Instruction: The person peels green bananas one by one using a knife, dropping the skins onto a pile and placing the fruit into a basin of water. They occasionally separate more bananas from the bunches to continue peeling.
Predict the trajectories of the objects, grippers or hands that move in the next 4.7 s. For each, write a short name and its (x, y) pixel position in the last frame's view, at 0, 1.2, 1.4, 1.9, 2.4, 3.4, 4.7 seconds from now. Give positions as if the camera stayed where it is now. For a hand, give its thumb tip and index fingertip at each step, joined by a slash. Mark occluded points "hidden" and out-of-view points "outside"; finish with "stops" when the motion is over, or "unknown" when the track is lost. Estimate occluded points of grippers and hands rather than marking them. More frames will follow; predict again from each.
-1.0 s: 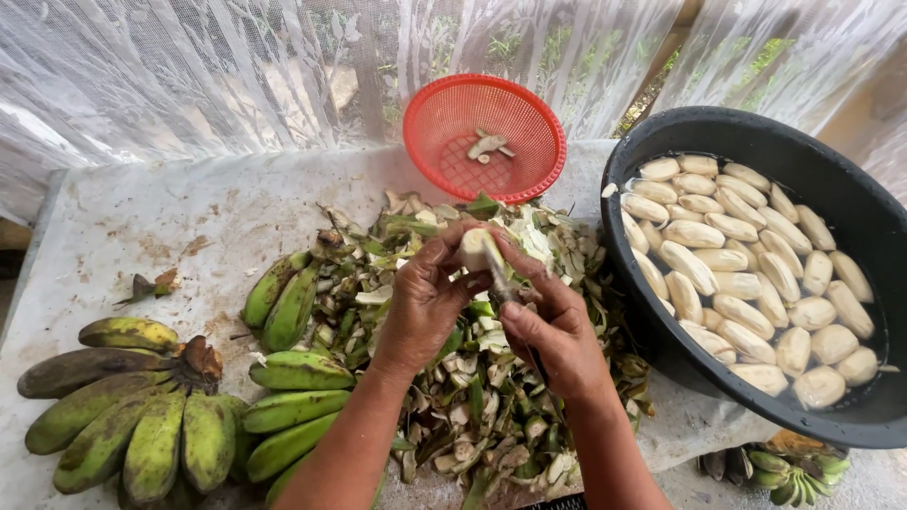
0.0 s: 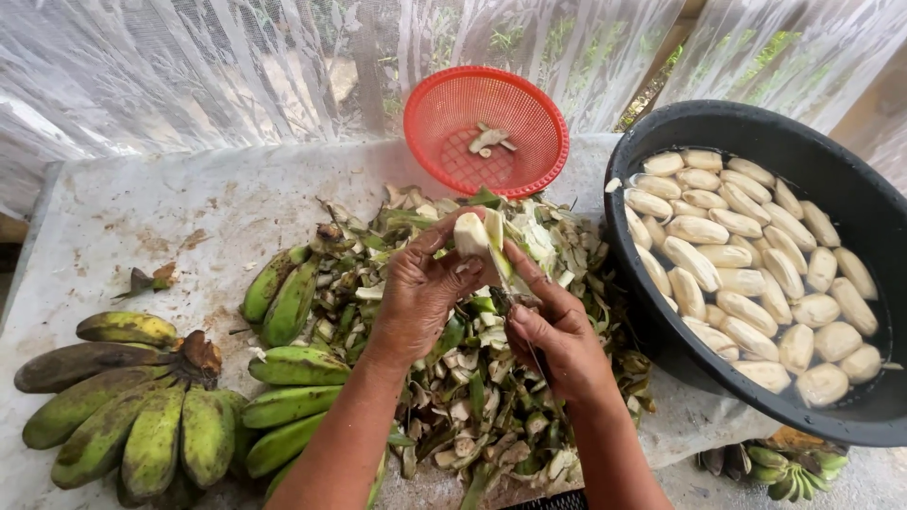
green banana with pale flesh: (476, 241) (460, 235) (472, 246) (475, 248) (479, 254) (461, 242) (450, 271)
kitchen knife: (507, 295) (526, 289) (497, 305) (508, 305) (529, 286) (491, 304) (492, 275)
left hand: (478, 266)/(473, 214) (438, 241)/(448, 206) (461, 255)/(465, 218) (468, 261)/(467, 218) (477, 268)/(468, 222) (436, 243)/(454, 200) (435, 235)/(471, 221)
right hand: (513, 314)/(507, 248) (551, 314)/(539, 249) (496, 328)/(508, 260) (508, 325)/(511, 262) (552, 285)/(524, 291) (488, 330)/(507, 258) (504, 289)/(501, 307)

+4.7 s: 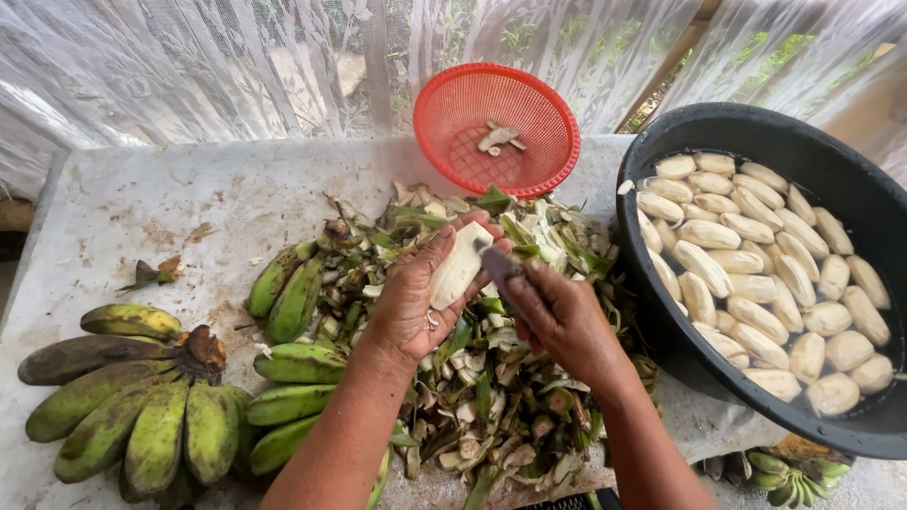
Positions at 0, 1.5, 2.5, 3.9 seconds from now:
kitchen knife: (500, 269) (485, 288) (495, 287) (508, 258)
left hand: (445, 227)/(481, 214) (441, 226)/(477, 213) (452, 249)/(461, 205) (458, 247)/(477, 206)
right hand: (513, 284)/(509, 302) (492, 303)/(497, 315) (507, 299)/(503, 309) (516, 275)/(514, 296)

